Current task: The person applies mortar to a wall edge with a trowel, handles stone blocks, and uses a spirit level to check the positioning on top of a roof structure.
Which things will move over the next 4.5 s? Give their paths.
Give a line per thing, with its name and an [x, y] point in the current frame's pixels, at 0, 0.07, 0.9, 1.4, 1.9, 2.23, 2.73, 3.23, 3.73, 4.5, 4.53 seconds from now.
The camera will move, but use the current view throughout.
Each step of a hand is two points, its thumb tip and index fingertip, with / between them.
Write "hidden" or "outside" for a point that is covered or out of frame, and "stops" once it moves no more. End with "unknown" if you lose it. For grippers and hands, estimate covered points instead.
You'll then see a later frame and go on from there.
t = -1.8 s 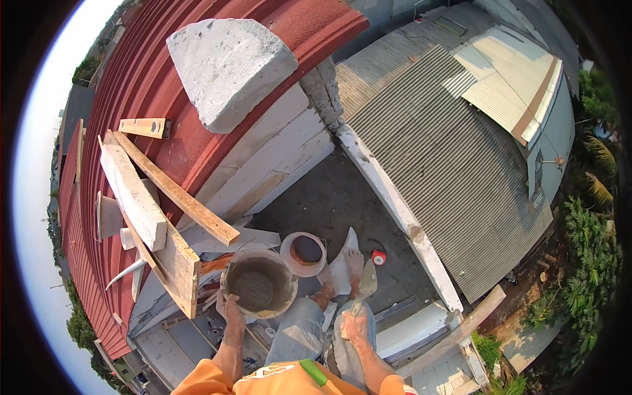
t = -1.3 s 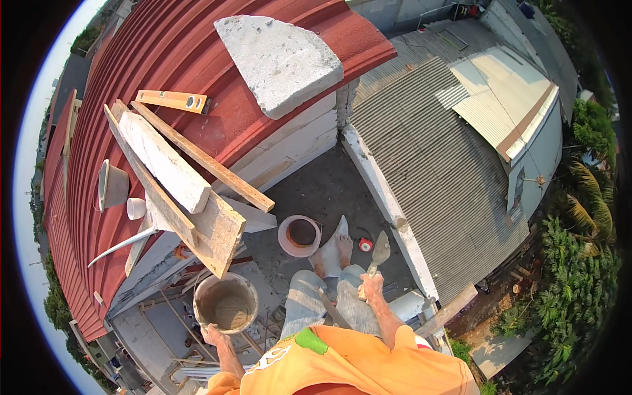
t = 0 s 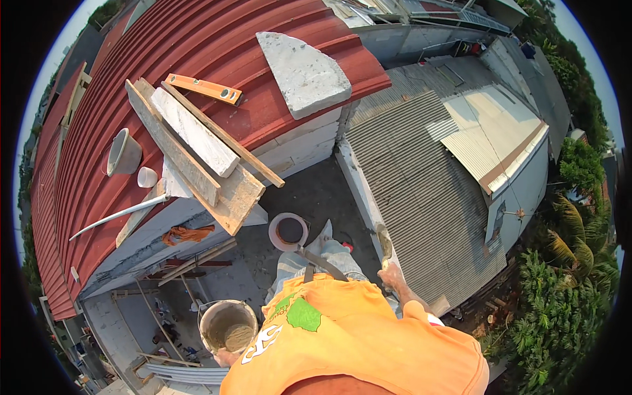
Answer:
mortar-stained bucket with wire handle: [229, 328] [229, 328] [219, 313] [207, 325] [216, 347] [224, 348] [214, 338] [218, 334] [220, 332] [220, 343] [221, 344]
pointed trowel with wooden handle: [385, 247] [386, 250] [391, 259] [395, 252] [365, 237] [359, 236] [367, 244] [368, 250] [358, 253] [365, 241] [364, 240]
left hand: [218, 344]/[212, 345] [215, 343]/[210, 343] [209, 333]/[202, 333] [225, 336]/[215, 333] [248, 358]/[242, 359] [252, 359]/[249, 363] [236, 349]/[229, 348] [229, 346]/[224, 345] [224, 351]/[219, 348] [242, 361]/[237, 363] [244, 362]/[239, 364]
right hand: [380, 270]/[388, 266] [380, 273]/[389, 269] [390, 279]/[396, 278] [398, 271]/[404, 269] [375, 256]/[380, 250] [370, 256]/[375, 250] [380, 267]/[379, 265] [374, 272]/[376, 270] [359, 273]/[367, 271] [373, 266]/[378, 261] [374, 263]/[378, 258]

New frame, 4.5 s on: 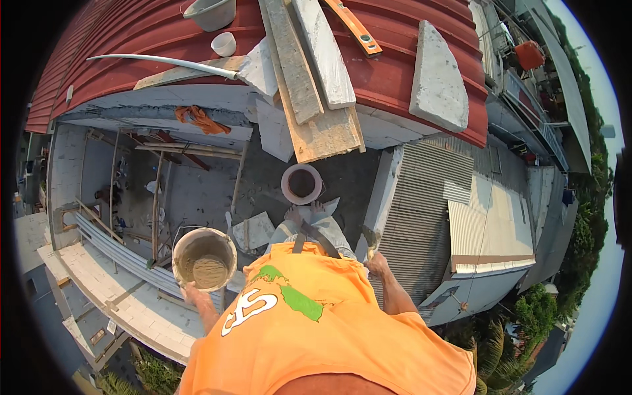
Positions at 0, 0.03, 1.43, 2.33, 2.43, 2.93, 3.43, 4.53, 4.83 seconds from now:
mortar-stained bucket with wire handle: [204, 260] [205, 263] [238, 271] [193, 228] stops
pointed trowel with wooden handle: [371, 240] [370, 239] hidden hidden hidden hidden hidden [401, 140] [403, 120]
left hand: [192, 280]/[183, 278] [194, 282]/[185, 280] [226, 295]/[224, 299] [269, 313]/[276, 322] [264, 317]/[271, 326] [269, 316]/[274, 324] [255, 315]/[256, 320] [218, 296]/[214, 299] [219, 305]/[214, 308]

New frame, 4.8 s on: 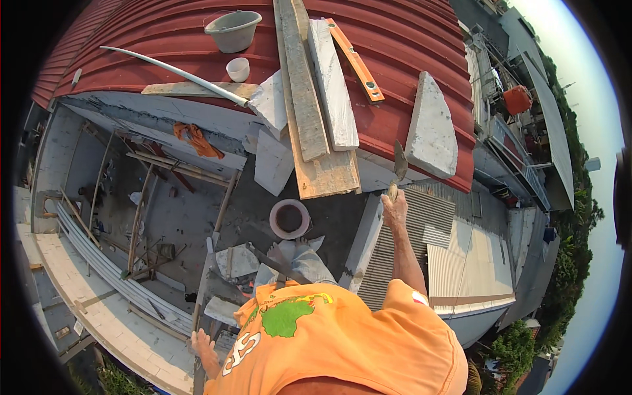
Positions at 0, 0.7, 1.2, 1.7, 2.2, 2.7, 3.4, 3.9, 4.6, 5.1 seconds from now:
pointed trowel with wooden handle: [399, 166] [381, 153] [371, 206] [391, 142] [371, 166] [406, 175] [395, 156] [376, 158] [390, 222] [383, 262]
left hand: [200, 328]/[194, 330] [203, 337]/[192, 336] [206, 331]/[197, 329] [209, 327]/[196, 323] [206, 338]/[192, 334] [220, 319]/[210, 312] [224, 327]/[212, 326] [219, 335]/[209, 330] [198, 308]/[188, 300] [187, 217]/[178, 202]
right hand: [383, 194]/[391, 191] [374, 183]/[381, 180] [364, 234]/[371, 231] [380, 164]/[380, 171] [363, 184]/[362, 198] [399, 200]/[410, 197] [404, 174]/[407, 172] [384, 168]/[382, 176] [390, 241]/[386, 244] [371, 277]/[371, 276]

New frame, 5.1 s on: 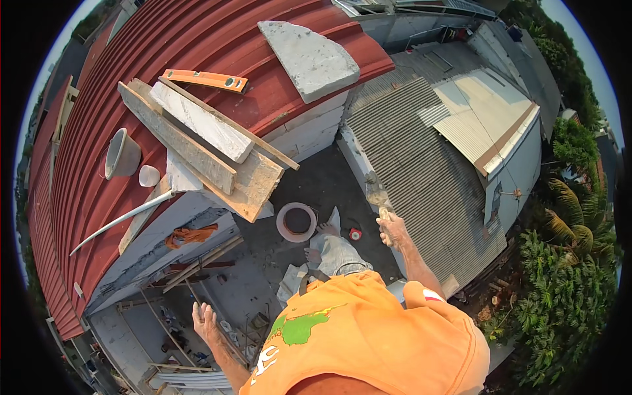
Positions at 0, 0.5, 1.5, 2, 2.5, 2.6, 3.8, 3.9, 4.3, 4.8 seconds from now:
pointed trowel with wooden handle: [377, 196] [379, 186] [369, 173] [358, 149] [337, 140] [336, 139] [350, 142] [349, 139] [343, 133] [345, 127]
left hand: [207, 306]/[196, 301] [185, 236]/[167, 220] [278, 119]/[280, 91] [277, 121]/[268, 100] [276, 121]/[265, 106] [275, 121]/[262, 106] [278, 124]/[268, 119] [277, 125]/[267, 120] [273, 127]/[263, 120] [277, 126]/[268, 120]
right hand: [377, 217]/[380, 215] [375, 211]/[378, 208] [360, 190]/[365, 189] [346, 164]/[356, 164] [324, 152]/[336, 151] [321, 152]/[333, 150] [353, 160]/[361, 152] [354, 157]/[359, 149] [351, 146]/[354, 140] [357, 138]/[359, 135]

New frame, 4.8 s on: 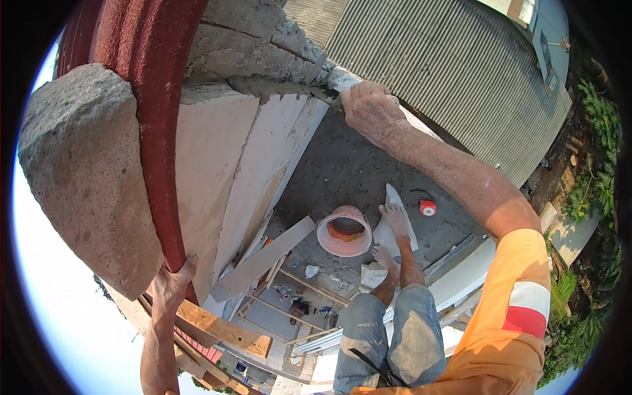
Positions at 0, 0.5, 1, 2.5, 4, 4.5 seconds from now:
pointed trowel with wooden handle: [329, 96] [329, 93] [342, 101] [328, 95] [353, 106] [301, 118]
left hand: [193, 256]/[178, 243] [193, 260]/[172, 240] [192, 260]/[176, 250] [193, 252]/[180, 244] [215, 237]/[166, 195] [213, 228]/[150, 189]
right hand: [366, 104]/[367, 97] [357, 101]/[358, 91] [380, 114]/[373, 100] [360, 109]/[364, 101] [456, 160]/[444, 120] [451, 173]/[430, 123]

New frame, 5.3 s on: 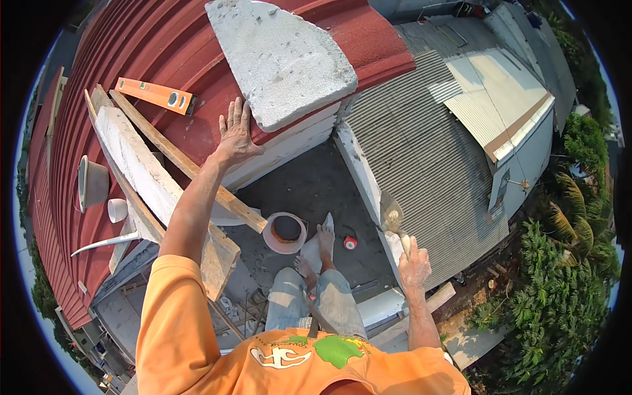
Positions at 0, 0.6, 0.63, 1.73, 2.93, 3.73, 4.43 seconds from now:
pointed trowel with wooden handle: [393, 217] [380, 308] [381, 304] [310, 217] [357, 252] [236, 161] [210, 151]
left hand: [260, 149]/[245, 99] [210, 191]/[182, 132] [192, 208]/[160, 150] [281, 356]/[277, 353] [277, 350]/[273, 347] [286, 369]/[282, 367] [326, 372]/[324, 371]
right hand: [405, 255]/[414, 237] [388, 328]/[395, 325] [387, 325]/[395, 323] [323, 257]/[332, 249] [369, 279]/[376, 274] [263, 192]/[271, 188] [232, 160]/[239, 161]

